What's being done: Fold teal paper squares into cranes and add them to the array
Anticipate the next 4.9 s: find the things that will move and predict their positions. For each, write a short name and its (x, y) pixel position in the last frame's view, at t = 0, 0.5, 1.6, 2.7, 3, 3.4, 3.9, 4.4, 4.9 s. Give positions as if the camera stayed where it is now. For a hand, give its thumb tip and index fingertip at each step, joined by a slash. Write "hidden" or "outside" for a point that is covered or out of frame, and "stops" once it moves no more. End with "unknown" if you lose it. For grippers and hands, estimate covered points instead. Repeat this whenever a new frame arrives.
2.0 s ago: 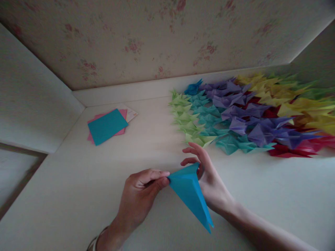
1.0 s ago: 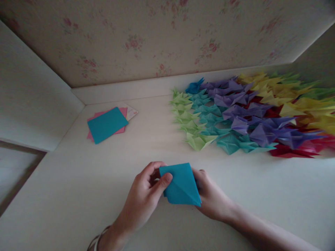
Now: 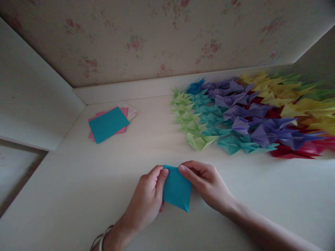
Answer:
folded teal origami paper: (176, 188) (177, 182) (176, 173) (175, 179) (174, 179) (175, 181) stops
left hand: (169, 170)/(168, 182) (168, 167)/(170, 166) (169, 173)/(170, 163) (171, 183)/(178, 175) (171, 185)/(179, 177) (176, 186)/(179, 178) (176, 178)/(179, 191) (172, 174)/(168, 155) (174, 173)/(176, 165)
right hand: (179, 166)/(177, 177) (181, 162)/(181, 173) (187, 175)/(179, 169) (186, 198)/(179, 178) (183, 189)/(177, 180) (183, 186)/(177, 182) (180, 172)/(179, 183) (181, 168)/(179, 165) (180, 169)/(178, 169)

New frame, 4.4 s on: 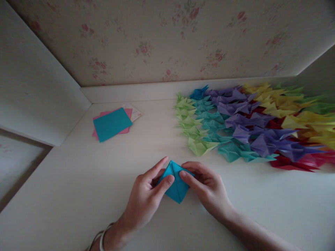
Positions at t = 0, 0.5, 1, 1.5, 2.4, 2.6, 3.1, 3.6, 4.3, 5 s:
folded teal origami paper: (176, 182) (176, 184) (179, 180) (180, 178) (174, 189) (173, 193) (176, 199) (173, 194) (177, 201) (178, 206)
left hand: (172, 177)/(169, 158) (174, 177)/(176, 168) (174, 176)/(178, 170) (167, 171)/(176, 169) (168, 171)/(167, 181) (168, 171)/(163, 187) (171, 173)/(165, 189) (168, 171)/(164, 186) (172, 175)/(169, 189) (174, 177)/(167, 194)
right hand: (181, 172)/(179, 169) (180, 172)/(178, 173) (183, 168)/(182, 168) (185, 165)/(185, 167) (180, 173)/(179, 172) (177, 176)/(175, 171) (171, 190)/(171, 171) (178, 179)/(172, 171) (171, 193)/(169, 172) (174, 181)/(170, 184)

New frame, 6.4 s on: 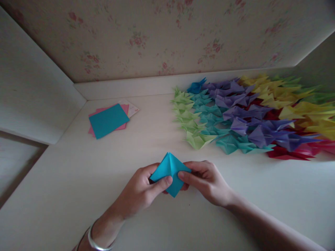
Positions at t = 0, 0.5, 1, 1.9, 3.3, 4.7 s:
folded teal origami paper: (171, 173) (174, 183) (176, 185) (176, 181) (175, 179) (174, 178)
left hand: (174, 178)/(177, 177) (169, 179)/(177, 172) (166, 181)/(171, 181) (164, 171)/(174, 176) (172, 177)/(174, 174) (169, 172)/(172, 169)
right hand: (178, 173)/(182, 187) (185, 173)/(179, 171) (188, 174)/(183, 173) (189, 173)/(181, 180) (183, 170)/(174, 170) (185, 170)/(177, 168)

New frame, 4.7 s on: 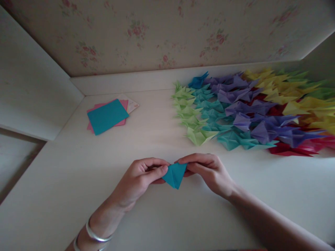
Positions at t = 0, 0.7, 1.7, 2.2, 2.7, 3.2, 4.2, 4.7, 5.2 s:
folded teal origami paper: (175, 174) (175, 176) (174, 175) (176, 175) (178, 170) (178, 174) (175, 176) (175, 177) (173, 182)
left hand: (170, 168)/(172, 165) (172, 172)/(174, 169) (171, 171)/(172, 163) (173, 172)/(174, 161) (169, 167)/(173, 165) (173, 170)/(175, 175) (173, 171)/(178, 172) (171, 169)/(174, 176) (176, 172)/(173, 185)
right hand: (186, 166)/(177, 164) (180, 163)/(175, 159) (175, 169)/(174, 167) (174, 170)/(173, 165) (179, 164)/(178, 157) (176, 167)/(176, 160) (177, 169)/(175, 167) (176, 168)/(176, 162) (178, 167)/(178, 162)

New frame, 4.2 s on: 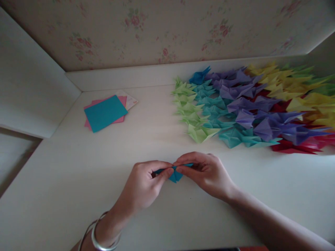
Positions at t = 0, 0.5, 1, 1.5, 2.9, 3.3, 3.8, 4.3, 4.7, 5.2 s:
folded teal origami paper: (175, 174) (175, 175) (173, 180) (176, 172) (181, 161) (180, 162) (180, 166) (187, 174) (185, 179) (181, 179)
left hand: (173, 169)/(178, 170) (171, 167)/(175, 174) (176, 170)/(173, 183) (171, 165)/(166, 183) (176, 171)/(186, 158) (170, 173)/(179, 156) (171, 172)/(179, 157) (175, 169)/(177, 167) (175, 169)/(175, 163) (175, 168)/(172, 162)
right hand: (177, 167)/(175, 165) (176, 166)/(176, 160) (178, 165)/(178, 160) (183, 152)/(184, 150) (177, 170)/(180, 169) (182, 171)/(179, 172) (186, 172)/(175, 162) (184, 171)/(179, 170) (188, 172)/(179, 175) (190, 174)/(175, 167)

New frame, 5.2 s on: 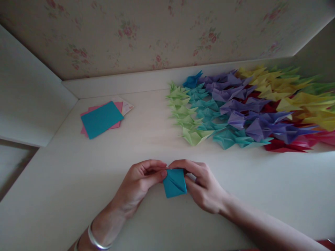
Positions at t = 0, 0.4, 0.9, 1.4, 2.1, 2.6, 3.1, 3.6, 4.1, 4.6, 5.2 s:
folded teal origami paper: (175, 183) (170, 177) (166, 183) (165, 182) (167, 179) (165, 178) (165, 185) (168, 194) (168, 191) (173, 172) (171, 173)
left hand: (169, 172)/(167, 166) (166, 167)/(166, 160) (164, 166)/(164, 176) (163, 166)/(162, 175) (163, 165)/(164, 172) (159, 162)/(157, 175) (162, 164)/(158, 178) (169, 169)/(162, 186) (167, 166)/(162, 183) (166, 175)/(168, 167) (160, 177)/(165, 169)
right hand: (184, 177)/(170, 171) (170, 167)/(168, 175) (170, 170)/(173, 184) (164, 181)/(164, 180) (159, 188)/(163, 189) (161, 190)/(169, 198) (166, 172)/(171, 191) (167, 174)/(173, 193) (168, 172)/(173, 190) (180, 161)/(176, 159) (184, 175)/(177, 166)

